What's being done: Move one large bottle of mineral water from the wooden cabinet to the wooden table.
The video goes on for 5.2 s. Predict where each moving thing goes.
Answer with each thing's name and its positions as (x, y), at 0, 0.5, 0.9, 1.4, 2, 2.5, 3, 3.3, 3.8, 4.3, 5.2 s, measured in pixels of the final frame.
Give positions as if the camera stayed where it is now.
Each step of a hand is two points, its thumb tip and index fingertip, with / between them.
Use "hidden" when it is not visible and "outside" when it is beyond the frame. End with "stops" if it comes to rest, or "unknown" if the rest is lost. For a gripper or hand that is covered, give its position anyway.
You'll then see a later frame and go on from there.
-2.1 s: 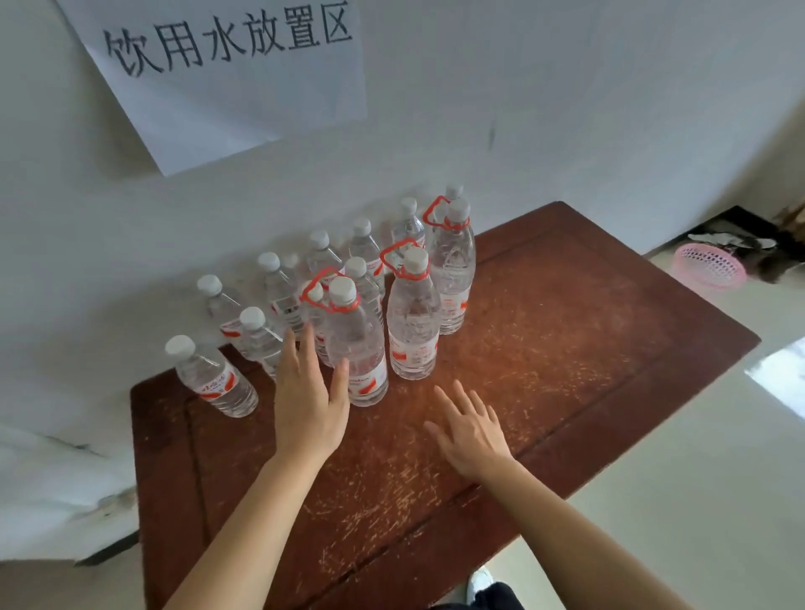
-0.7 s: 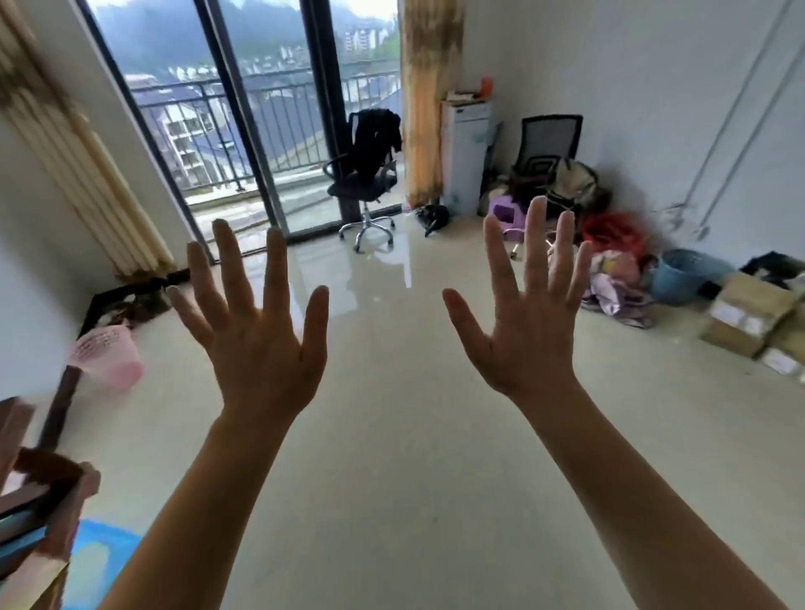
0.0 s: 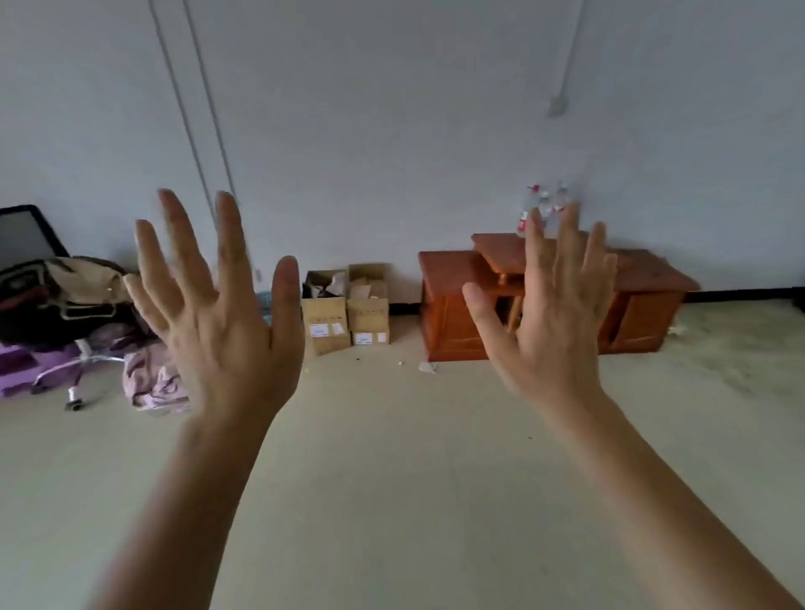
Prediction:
clear water bottle with blue label: hidden (542, 223) (542, 223) (542, 223) (542, 223) (542, 223) (542, 223) (535, 223) (519, 229) (527, 243) (529, 251)
left hand: (284, 260)/(223, 197) (509, 161)/(487, 127) (515, 161)/(506, 138) (539, 160)/(535, 146) (566, 157)/(561, 146) (559, 171)/(552, 167) (554, 187)/(550, 187) (544, 200)/(540, 193) (510, 216)/(503, 219) (525, 232)/(513, 231) (528, 249)/(521, 244)
right hand: (473, 280)/(543, 206) (632, 159)/(691, 133) (566, 163)/(587, 138) (575, 166)/(598, 144) (596, 156)/(617, 140) (581, 169)/(597, 154) (555, 214)/(568, 198) (534, 225)/(538, 220) (523, 237)/(523, 230) (535, 250)/(530, 239) (539, 252)/(535, 244)

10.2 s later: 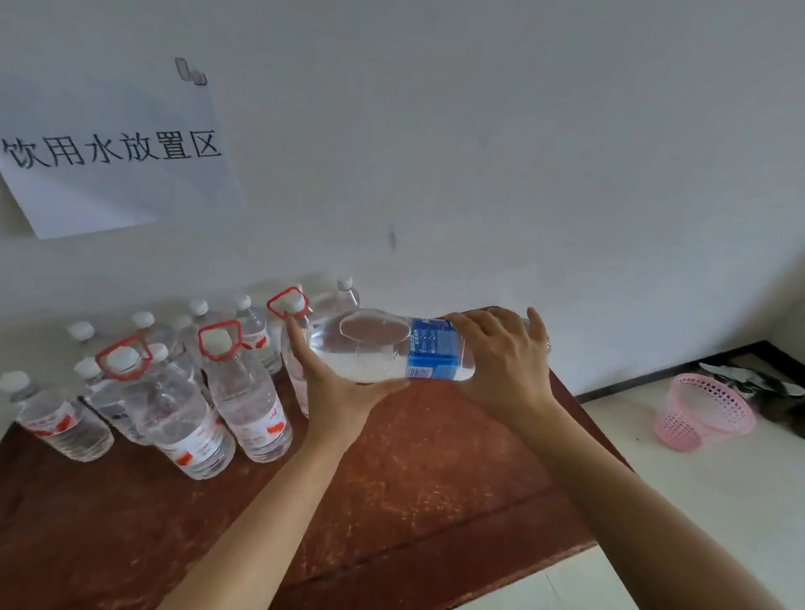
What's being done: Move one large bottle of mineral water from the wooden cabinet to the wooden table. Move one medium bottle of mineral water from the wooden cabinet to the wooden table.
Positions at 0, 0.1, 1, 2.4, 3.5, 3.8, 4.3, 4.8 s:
clear water bottle with blue label: (421, 348) (426, 329) (377, 309) hidden hidden hidden hidden hidden
left hand: (414, 373)/(302, 309) (413, 349)/(322, 294) (393, 299)/(368, 259) unknown
right hand: (437, 371)/(453, 320) (443, 354)/(458, 304) (373, 347)/(387, 321) unknown

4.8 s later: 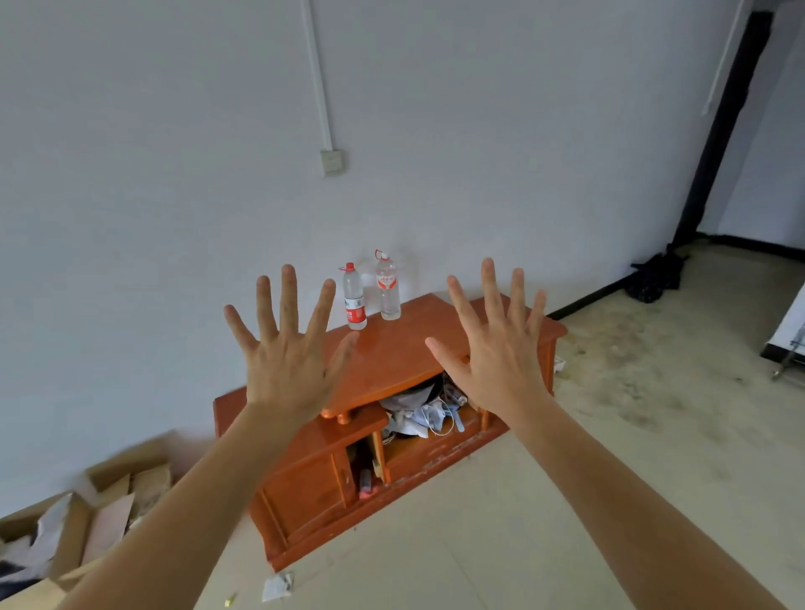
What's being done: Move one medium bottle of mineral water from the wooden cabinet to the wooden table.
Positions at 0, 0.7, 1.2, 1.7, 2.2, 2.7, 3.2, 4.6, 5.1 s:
large water bottle with white cap, red handle and red-white label: (387, 287) (387, 287) (387, 287) (387, 287) (385, 288) (363, 319) (364, 341) (407, 345) (420, 250)
left hand: (351, 331)/(324, 284) (348, 242)/(335, 222) (376, 235)/(366, 223) (393, 245)/(384, 238) (385, 262)/(378, 254) (348, 309)/(338, 310) (366, 333)/(344, 318) (400, 338)/(393, 323) (403, 252)/(410, 228)
right hand: (433, 340)/(457, 278) (384, 240)/(394, 214) (403, 239)/(413, 218) (400, 270)/(410, 251) (386, 302)/(389, 287) (373, 311)/(370, 304) (381, 333)/(364, 318) (423, 333)/(407, 319) (444, 246)/(430, 227)

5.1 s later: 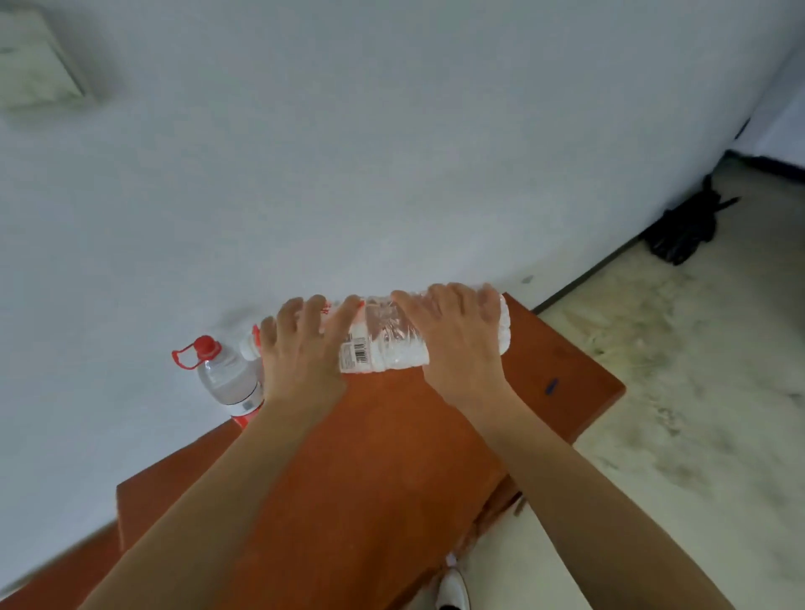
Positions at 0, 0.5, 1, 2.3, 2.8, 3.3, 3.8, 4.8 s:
large water bottle with white cap, red handle and red-white label: (381, 333) (624, 495) hidden hidden hidden hidden hidden hidden
left hand: (329, 371)/(346, 301) (555, 522)/(591, 436) unknown
right hand: (447, 356)/(407, 298) outside/(781, 533) unknown

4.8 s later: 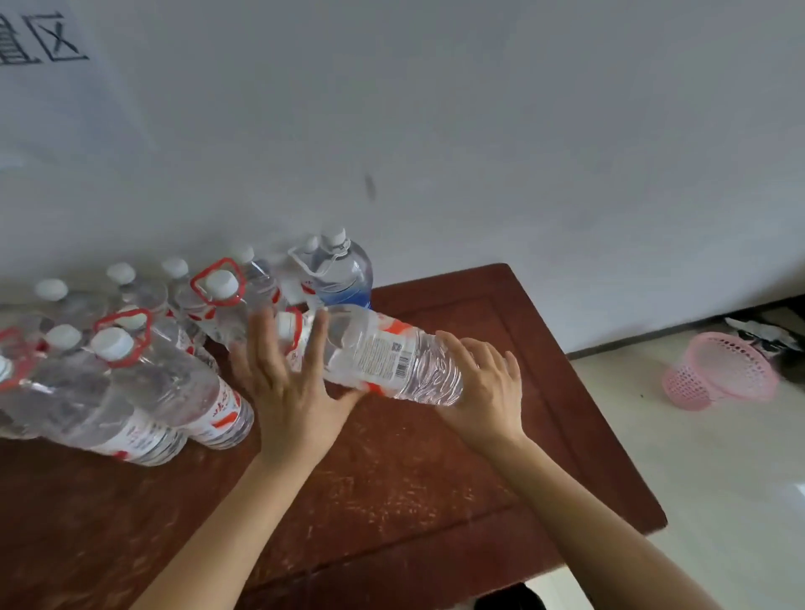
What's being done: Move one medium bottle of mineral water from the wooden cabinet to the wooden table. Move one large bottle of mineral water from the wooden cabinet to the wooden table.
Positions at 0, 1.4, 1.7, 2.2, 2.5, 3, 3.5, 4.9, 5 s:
large water bottle with white cap, red handle and red-white label: (375, 355) (443, 332) (448, 340) (448, 340) hidden hidden hidden hidden hidden
left hand: (373, 387)/(314, 310) (444, 334)/(416, 268) (292, 296)/(241, 238) unknown
right hand: (422, 392)/(443, 333) (441, 361)/(460, 317) (500, 242)/(512, 203) outside unknown

